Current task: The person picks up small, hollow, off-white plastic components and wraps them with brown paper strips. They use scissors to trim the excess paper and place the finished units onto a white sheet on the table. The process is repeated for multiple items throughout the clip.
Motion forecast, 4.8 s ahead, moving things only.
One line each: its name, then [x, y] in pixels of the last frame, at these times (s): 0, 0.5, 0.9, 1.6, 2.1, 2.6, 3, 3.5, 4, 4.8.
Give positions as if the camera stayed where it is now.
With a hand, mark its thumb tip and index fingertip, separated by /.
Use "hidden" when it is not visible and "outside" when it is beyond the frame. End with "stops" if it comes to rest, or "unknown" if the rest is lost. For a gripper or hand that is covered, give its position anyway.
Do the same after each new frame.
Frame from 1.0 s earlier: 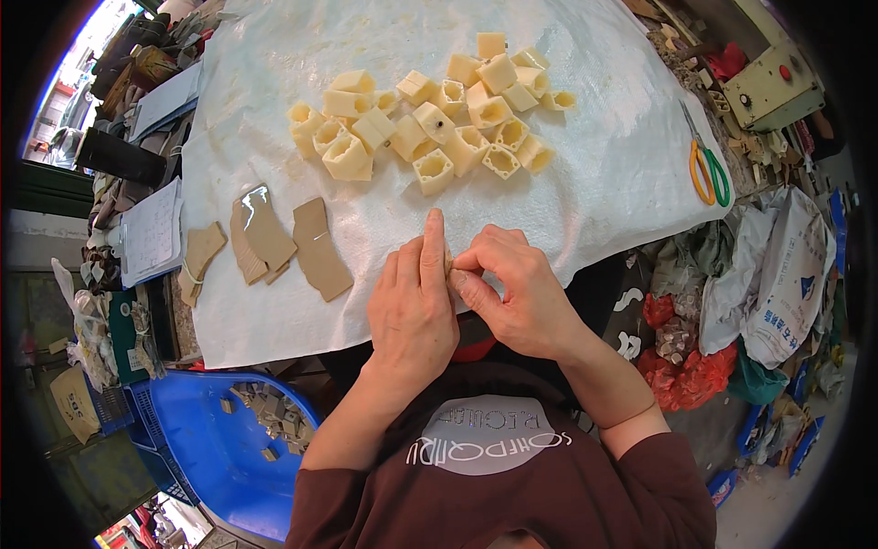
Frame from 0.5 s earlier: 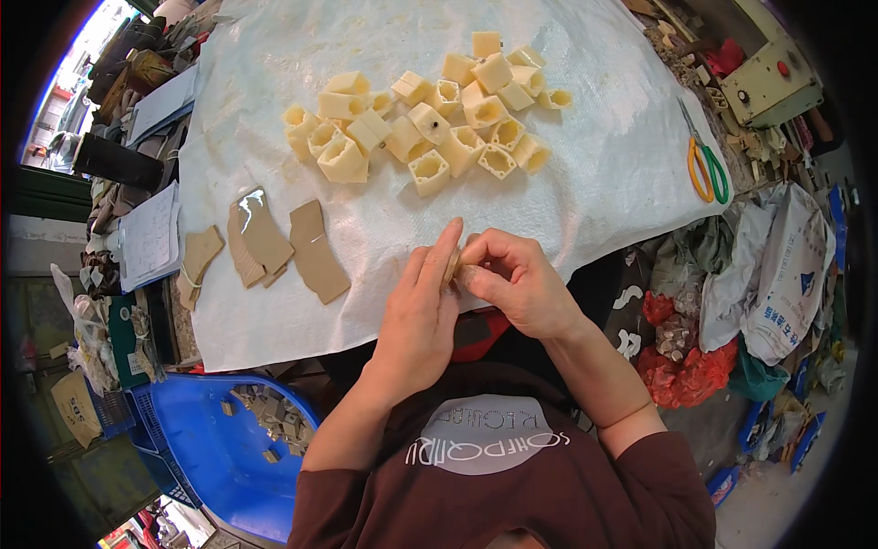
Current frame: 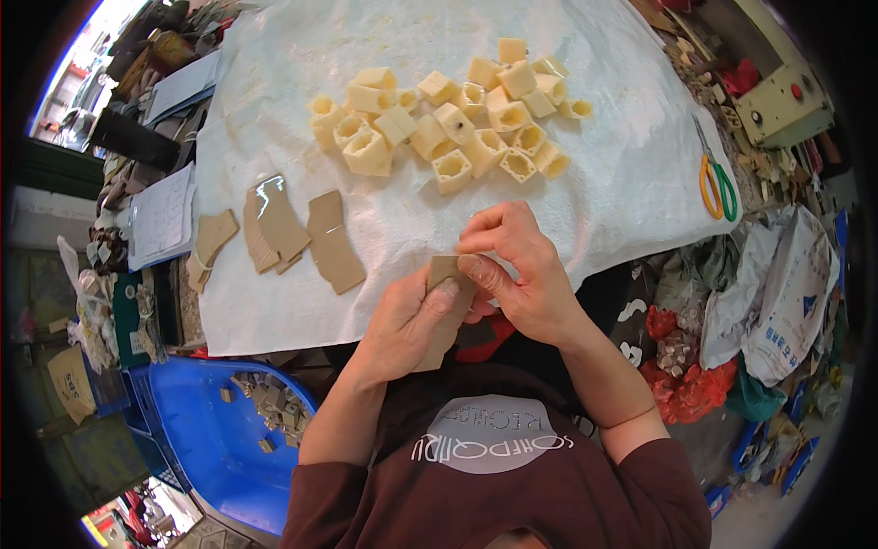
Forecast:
narrow curved brown strip: [443, 310] [239, 292] stops
stack of wide curved brown strips: [333, 243] [333, 243] [339, 232] [443, 264] [439, 270] [424, 277] [426, 272] [435, 296] [444, 289] [450, 281]
left hand: [451, 288]/[472, 281] [231, 273]/[220, 261] [298, 286]/[279, 242] [430, 277]/[436, 251] [418, 259]/[418, 222] [411, 262]/[421, 242] [417, 256]/[426, 242] [422, 291]/[418, 274] [444, 285]/[434, 268] [447, 279]/[446, 258]
right hand: [470, 258]/[473, 245] [367, 283]/[348, 255] [372, 241]/[368, 229] [462, 255]/[464, 227] [476, 262]/[484, 247] [598, 156]/[602, 150] [720, 141]/[721, 135] [722, 107]/[716, 98] [723, 108]/[718, 100] [722, 128]/[725, 116]

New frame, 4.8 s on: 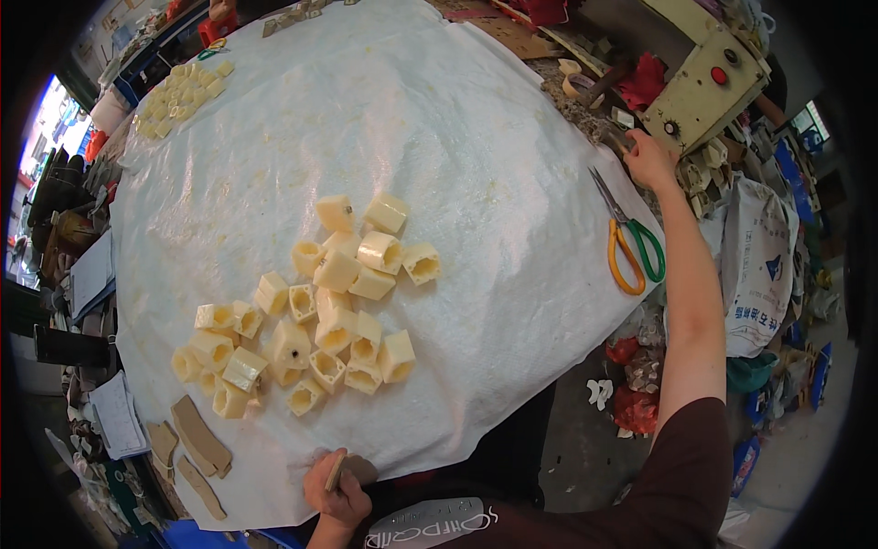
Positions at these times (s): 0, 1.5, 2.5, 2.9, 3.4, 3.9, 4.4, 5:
stack of wide curved brown strips: [348, 471] [379, 491] [338, 418] [340, 428] [341, 437] stops
flat metal blade tool: [619, 140] [366, 476] hidden hidden [585, 387] [591, 384] hidden hidden
left hand: [345, 471]/[338, 453] [358, 488]/[369, 473] [295, 443]/[303, 418] [327, 463]/[317, 436] [299, 472]/[276, 440] [282, 480]/[261, 448] [169, 328]/[170, 306] [152, 331]/[148, 309]
right hand: [632, 154]/[632, 137] [407, 479]/[371, 480] [600, 429]/[590, 414] [618, 408]/[610, 390] [594, 401]/[595, 385] [598, 406]/[602, 388] [581, 406]/[589, 391] [619, 379]/[619, 373]

